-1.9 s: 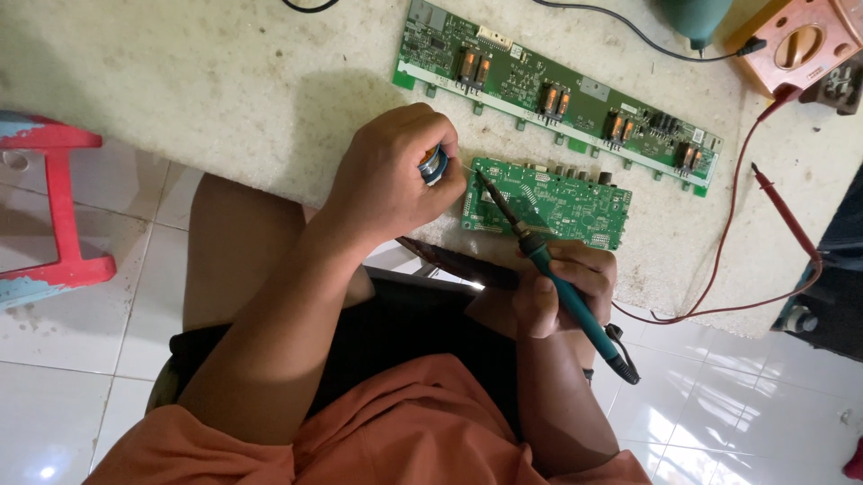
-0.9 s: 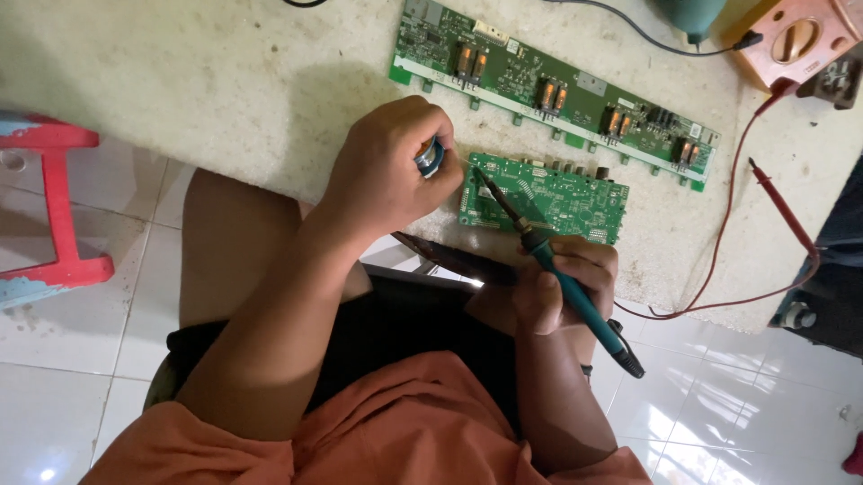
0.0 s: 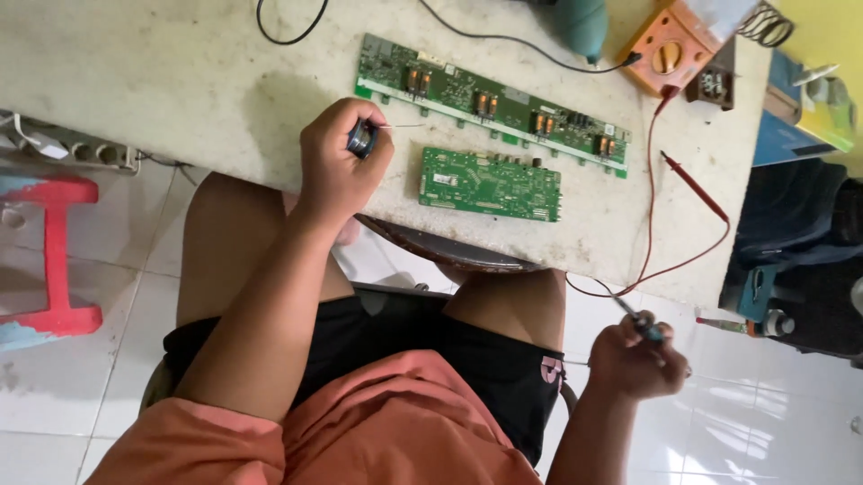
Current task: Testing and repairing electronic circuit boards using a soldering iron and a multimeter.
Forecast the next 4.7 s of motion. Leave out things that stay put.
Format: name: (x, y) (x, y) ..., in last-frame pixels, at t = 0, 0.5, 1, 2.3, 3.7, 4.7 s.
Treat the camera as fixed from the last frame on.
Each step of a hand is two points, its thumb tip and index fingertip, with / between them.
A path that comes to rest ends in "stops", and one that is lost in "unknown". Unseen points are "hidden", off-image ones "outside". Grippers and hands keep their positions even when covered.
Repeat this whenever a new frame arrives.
teal soldering iron: (642, 326) (626, 302) stops
blue and yellow solder spool: (361, 137) (377, 154) (436, 35) (447, 2) stops
small green circuit board: (489, 185) (489, 185) (489, 185) (497, 182) (516, 158) (483, 193)
left hand: (382, 126)/(383, 127) (402, 129)/(391, 161) (446, 55)/(442, 10) (479, 211)/(507, 150) (519, 164)/(529, 131) (479, 231)/(483, 213)
right hand: (669, 348)/(661, 340) (634, 314)/(632, 304) (621, 306)/(614, 294) (626, 313)/(615, 300) stops

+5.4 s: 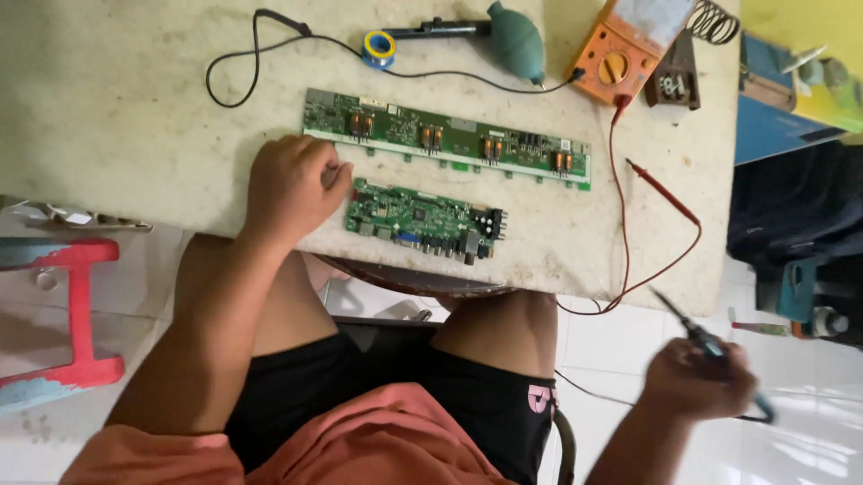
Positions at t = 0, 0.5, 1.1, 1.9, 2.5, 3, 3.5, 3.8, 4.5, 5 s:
teal soldering iron: (709, 348) (820, 127) (772, 69) (725, 42) (729, 53) stops
small green circuit board: (423, 221) (423, 221) (423, 221) (423, 221) (423, 221) (422, 231) (399, 126) (444, 135) (435, 160) (435, 160)
long green circuit board: (446, 139) (446, 139) (446, 139) (446, 139) (446, 139) (448, 142) (438, 175) (435, 232) (443, 239) (452, 214)
left hand: (346, 160)/(326, 177) (343, 158)/(323, 176) (338, 155)/(321, 175) (335, 153)/(316, 176) (414, 273)/(431, 173) (399, 264)/(415, 210) (370, 176)/(371, 94) (414, 177)/(426, 102) (335, 257)/(359, 200) (364, 194)/(352, 150)
right hand: (735, 360)/(726, 361) (838, 151)/(852, 157) (789, 83)/(806, 82) (751, 42)/(723, 58) (576, 128)/(585, 126) (497, 177)/(505, 116) (496, 206)/(496, 144) (484, 260)/(473, 205) (514, 267)/(543, 221) (573, 220)/(594, 196)

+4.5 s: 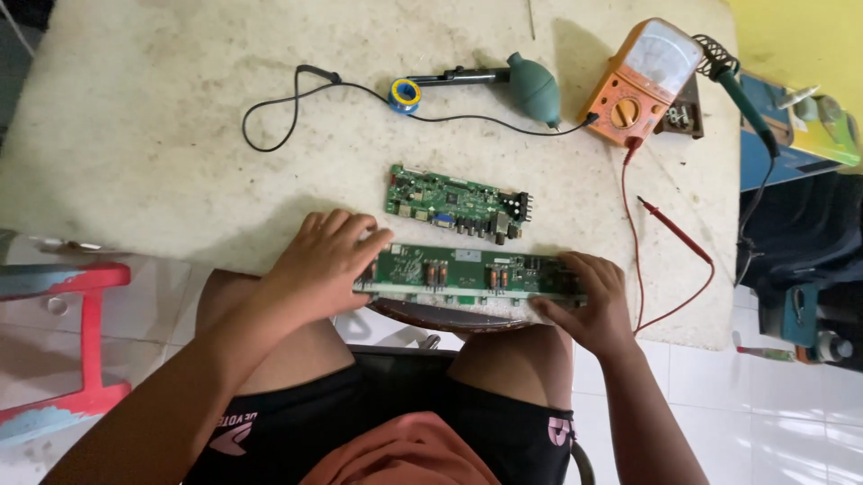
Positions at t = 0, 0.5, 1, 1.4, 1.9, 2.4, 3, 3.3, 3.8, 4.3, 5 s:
long green circuit board: (464, 273) (473, 249) (466, 246) stops
red multimeter probe: (674, 229) (674, 229) (678, 229) (701, 236) (559, 280) (477, 277) (454, 276) stops
black multimeter probe: (318, 71) (318, 71) (320, 71) (310, 52) (355, 209) (371, 223) (365, 218) (365, 219) (370, 221) stops
left hand: (362, 293)/(385, 238) (394, 235)/(380, 192) (350, 91)/(298, 61) (312, 39)/(327, 47) (393, 217)/(380, 198) (399, 224)/(391, 222) (397, 220)/(389, 222) (396, 220)/(387, 224) (403, 223)/(393, 225) stops
right hand: (533, 301)/(562, 257) (590, 255)/(610, 233) (713, 236)/(709, 238) (741, 243)/(742, 236) (567, 270)/(596, 256) (469, 264)/(484, 273) (456, 265)/(466, 277) stops

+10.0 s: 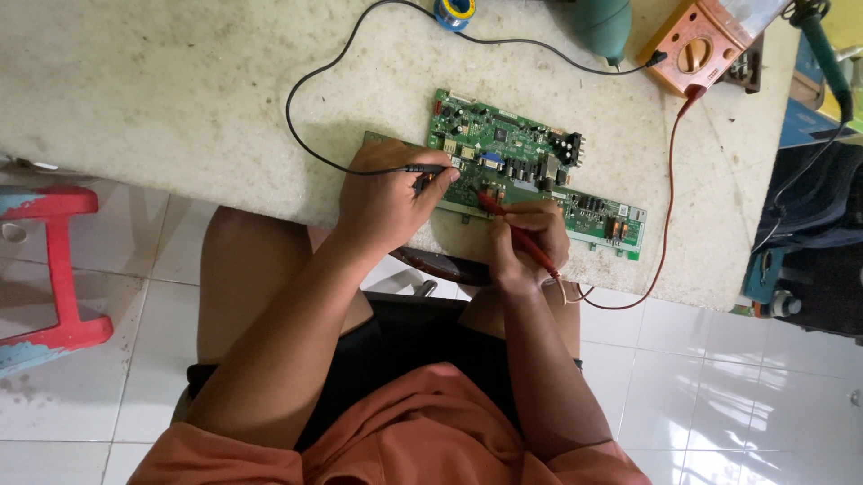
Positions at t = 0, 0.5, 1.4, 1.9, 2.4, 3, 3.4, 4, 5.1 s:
left hand: (455, 162)/(450, 165) (455, 165)/(450, 166) (453, 163)/(450, 166) (463, 178)/(462, 177) stops

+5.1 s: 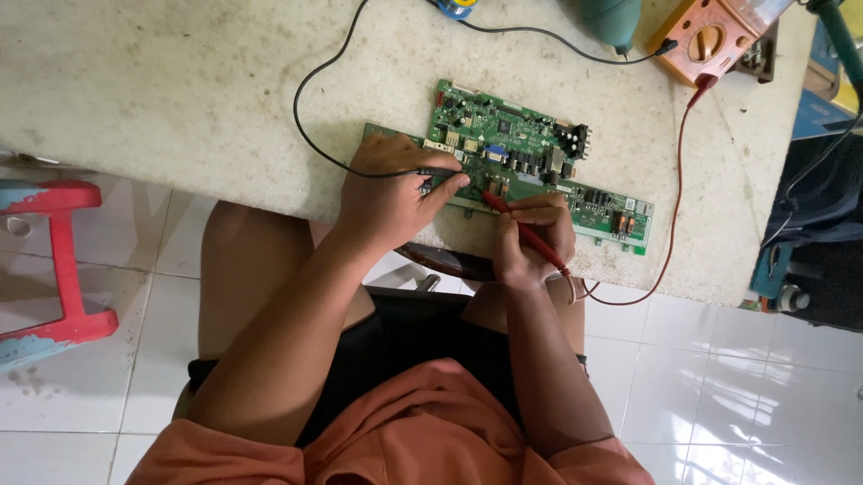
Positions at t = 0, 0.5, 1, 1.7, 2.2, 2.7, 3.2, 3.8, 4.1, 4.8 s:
red multimeter probe: (523, 229) (522, 229) (523, 229) (582, 228) (600, 230) (573, 265) stops
right hand: (505, 210)/(516, 223) (507, 209)/(516, 223) (505, 209)/(515, 222) (559, 208)/(570, 221) (590, 228)/(591, 225) (560, 243)/(569, 258) (559, 242)/(564, 260) stops

